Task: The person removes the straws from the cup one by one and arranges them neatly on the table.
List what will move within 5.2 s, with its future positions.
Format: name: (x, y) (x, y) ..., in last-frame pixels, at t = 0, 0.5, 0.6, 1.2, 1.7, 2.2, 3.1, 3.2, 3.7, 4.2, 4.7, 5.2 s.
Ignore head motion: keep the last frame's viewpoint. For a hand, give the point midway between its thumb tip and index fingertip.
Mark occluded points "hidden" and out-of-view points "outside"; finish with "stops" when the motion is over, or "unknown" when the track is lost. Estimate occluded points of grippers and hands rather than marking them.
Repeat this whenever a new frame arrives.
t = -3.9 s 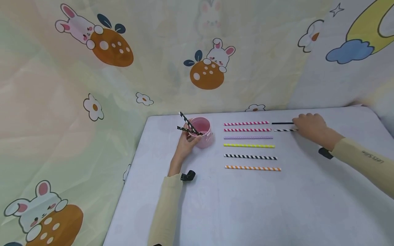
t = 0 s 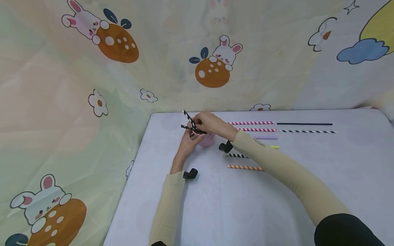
black finely patterned straw: (194, 123) (194, 121) (193, 120) (194, 113) (198, 102) (220, 100) (264, 119) (268, 121) (286, 130) (302, 138) (310, 140) (310, 139)
right hand: (197, 127) (197, 124) (196, 123) (195, 113) (201, 105) (222, 103) (266, 122) (270, 125) (288, 134) (301, 139) (306, 140) (307, 138)

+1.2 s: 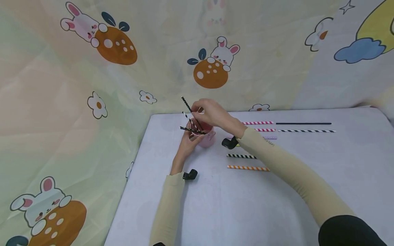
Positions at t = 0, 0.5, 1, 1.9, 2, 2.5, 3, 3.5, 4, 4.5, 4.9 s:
black finely patterned straw: (192, 113) (196, 103) (217, 101) (261, 119) (265, 121) (284, 130) (300, 138) (308, 140) stops
right hand: (194, 114) (199, 106) (220, 104) (264, 122) (269, 125) (287, 134) (300, 138) (305, 140) stops

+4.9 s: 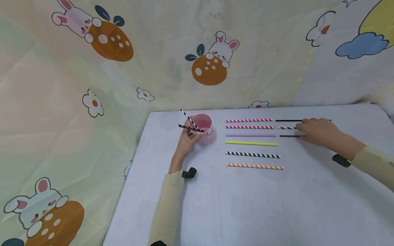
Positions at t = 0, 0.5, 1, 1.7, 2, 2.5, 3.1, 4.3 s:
right hand: (305, 135) (285, 128) (260, 119) (221, 112) (204, 116) (195, 122) (197, 127) (193, 116)

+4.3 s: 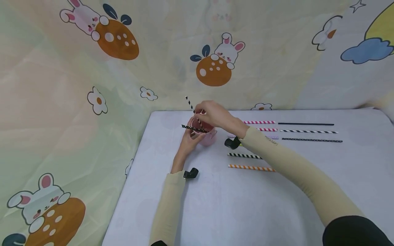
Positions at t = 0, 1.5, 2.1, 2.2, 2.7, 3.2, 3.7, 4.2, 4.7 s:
black and white striped straw: (195, 113) (247, 114) (280, 133) (287, 139) (308, 147) (313, 148) stops
right hand: (196, 116) (250, 120) (286, 140) (289, 142) (308, 148) (315, 147) (314, 148) (313, 148) (290, 136)

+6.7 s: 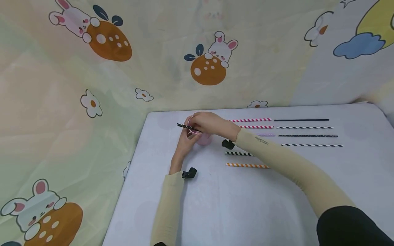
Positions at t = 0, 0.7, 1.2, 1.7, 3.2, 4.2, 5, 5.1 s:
black straw with white spots: (190, 128) (190, 127) (190, 125) (195, 119) (274, 127) (313, 153) (313, 156) (313, 156)
right hand: (193, 129) (193, 129) (191, 128) (195, 122) (269, 132) (311, 155) stops

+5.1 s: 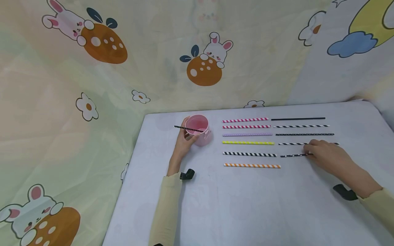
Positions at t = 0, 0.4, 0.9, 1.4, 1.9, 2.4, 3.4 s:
right hand: (310, 156) (310, 157) (302, 151) (274, 140) (247, 131) (221, 127) (191, 129)

